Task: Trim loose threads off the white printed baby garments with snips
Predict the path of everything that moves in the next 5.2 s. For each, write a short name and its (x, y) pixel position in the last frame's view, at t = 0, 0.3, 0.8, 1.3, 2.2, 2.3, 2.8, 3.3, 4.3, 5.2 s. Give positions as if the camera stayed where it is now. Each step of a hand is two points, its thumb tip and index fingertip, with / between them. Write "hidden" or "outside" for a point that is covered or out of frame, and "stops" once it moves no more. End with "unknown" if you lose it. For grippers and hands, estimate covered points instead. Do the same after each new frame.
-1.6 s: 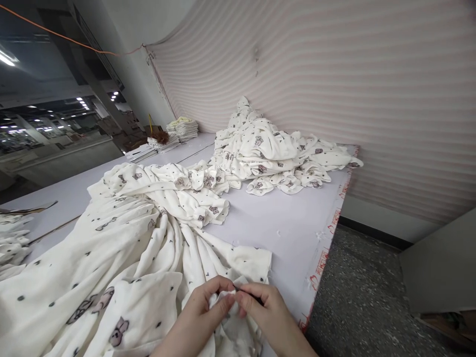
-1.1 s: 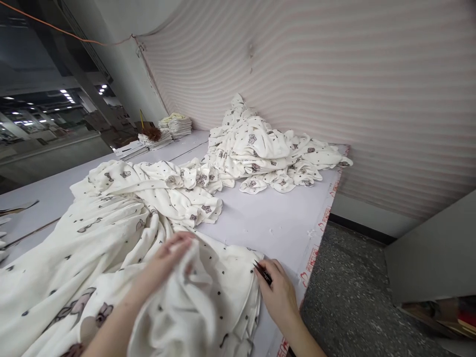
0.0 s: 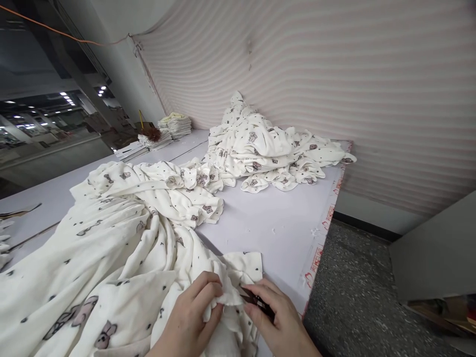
black thread snips: (258, 302) (250, 309) (241, 297) (240, 297) (254, 312) (248, 314) (266, 280) (260, 278) (234, 300) (239, 296)
bunch of white printed garments: (138, 273) (136, 276) (133, 275) (133, 274) (135, 277) (136, 277) (142, 271) (131, 292) (121, 289) (127, 279)
left hand: (215, 299)/(222, 301) (217, 300)/(215, 311) (225, 287)/(228, 292) (224, 286)/(225, 292) (215, 302)/(229, 298) (217, 305)/(231, 300) (189, 261)/(182, 265) (142, 267)/(150, 254) (217, 289)/(215, 285) (226, 292)/(223, 301)
right hand: (247, 307)/(238, 288) (240, 311)/(233, 290) (236, 294)/(226, 288) (228, 299)/(222, 291) (239, 318)/(235, 304) (238, 315)/(231, 307) (261, 279)/(258, 274) (248, 272)/(247, 276) (229, 297)/(220, 291) (229, 291)/(227, 308)

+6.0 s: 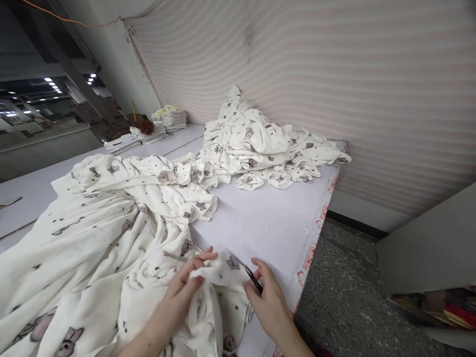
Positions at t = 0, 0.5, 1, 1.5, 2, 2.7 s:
black thread snips: (252, 278) (243, 294) (243, 295) (242, 289) (233, 290) (224, 296)
bunch of white printed garments: (130, 268) (127, 269) (120, 268) (112, 276) (111, 277) (106, 278)
left hand: (203, 272)/(207, 276) (220, 297)/(231, 283) (198, 278)/(182, 289) (202, 295)/(207, 302) (208, 289)/(210, 295) (205, 280)/(214, 290)
right hand: (252, 282)/(254, 262) (235, 287)/(231, 294) (229, 287)/(228, 291) (235, 282)/(234, 285) (230, 288)/(223, 282) (217, 296)/(210, 284)

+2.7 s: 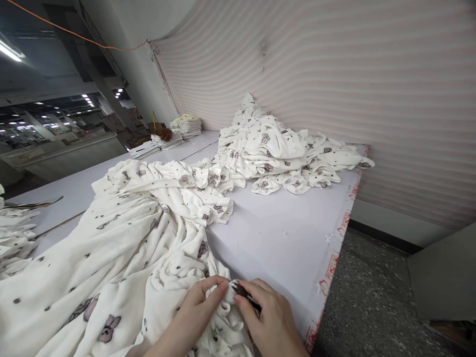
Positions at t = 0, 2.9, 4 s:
black thread snips: (247, 297) (258, 265) (268, 308)
bunch of white printed garments: (145, 268) (115, 306) (118, 308)
left hand: (230, 278)/(238, 289) (142, 314)/(151, 305) (203, 315)/(205, 324)
right hand: (240, 296)/(233, 283) (249, 268)/(252, 272) (255, 304)/(254, 312)

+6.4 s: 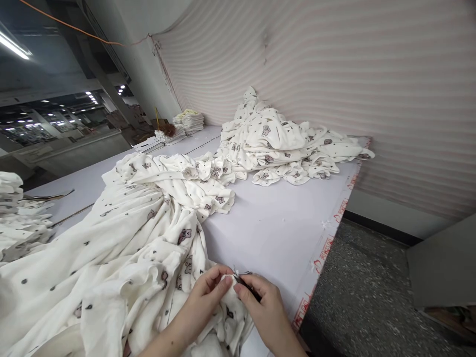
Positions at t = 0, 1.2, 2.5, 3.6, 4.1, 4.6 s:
black thread snips: (248, 287) (262, 306) (247, 291) (244, 296) (256, 283) (231, 278)
left hand: (233, 276)/(234, 279) (238, 284)/(241, 287) (222, 288)/(222, 283) (232, 287)/(230, 290) unknown
right hand: (236, 284)/(230, 280) (252, 299)/(252, 301) (239, 285)/(237, 288) (236, 294)/(229, 294) (247, 277)/(243, 287) (225, 271)/(212, 257)

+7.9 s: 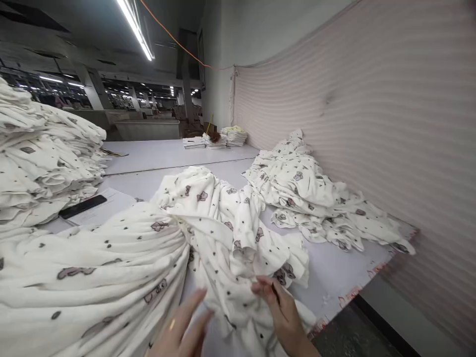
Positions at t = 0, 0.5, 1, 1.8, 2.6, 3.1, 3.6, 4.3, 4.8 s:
black thread snips: (274, 290) (268, 257) (277, 271) (266, 268) (262, 273) (266, 273) (272, 288) (279, 292) (249, 300)
bunch of white printed garments: (190, 263) (204, 250) (210, 249) (210, 244) (204, 250) (203, 252) (208, 247) (209, 237) (193, 241)
right hand: (266, 286)/(255, 280) (258, 252)/(257, 248) (264, 271)/(265, 265) (256, 264)/(253, 257) (253, 269)/(247, 261) (254, 268)/(248, 265) (266, 284)/(264, 270) (272, 284)/(272, 264) (240, 285)/(238, 277)

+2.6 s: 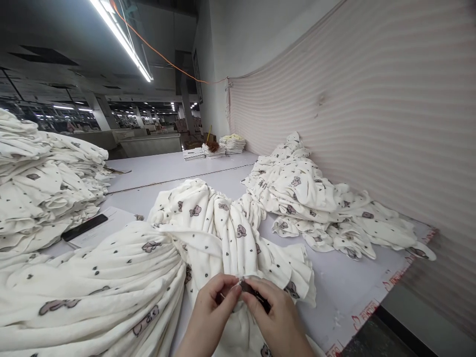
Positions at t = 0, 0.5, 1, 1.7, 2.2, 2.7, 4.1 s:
black thread snips: (257, 297) (262, 297) (273, 311) (278, 317) (242, 331) (255, 305) (240, 304)
bunch of white printed garments: (193, 273) (192, 274) (199, 268) (201, 256) (182, 262) (177, 263) (177, 264)
left hand: (241, 284)/(243, 288) (246, 291)/(249, 297) (154, 219)/(152, 223) (226, 278)/(235, 279) (215, 267)/(215, 278) (219, 304)/(227, 300) (219, 291)/(226, 297)
right hand: (247, 292)/(241, 282) (248, 291)/(241, 287) (266, 307)/(263, 290) (271, 307)/(270, 283) (232, 311)/(231, 302) (242, 286)/(244, 309) (229, 302)/(230, 287)

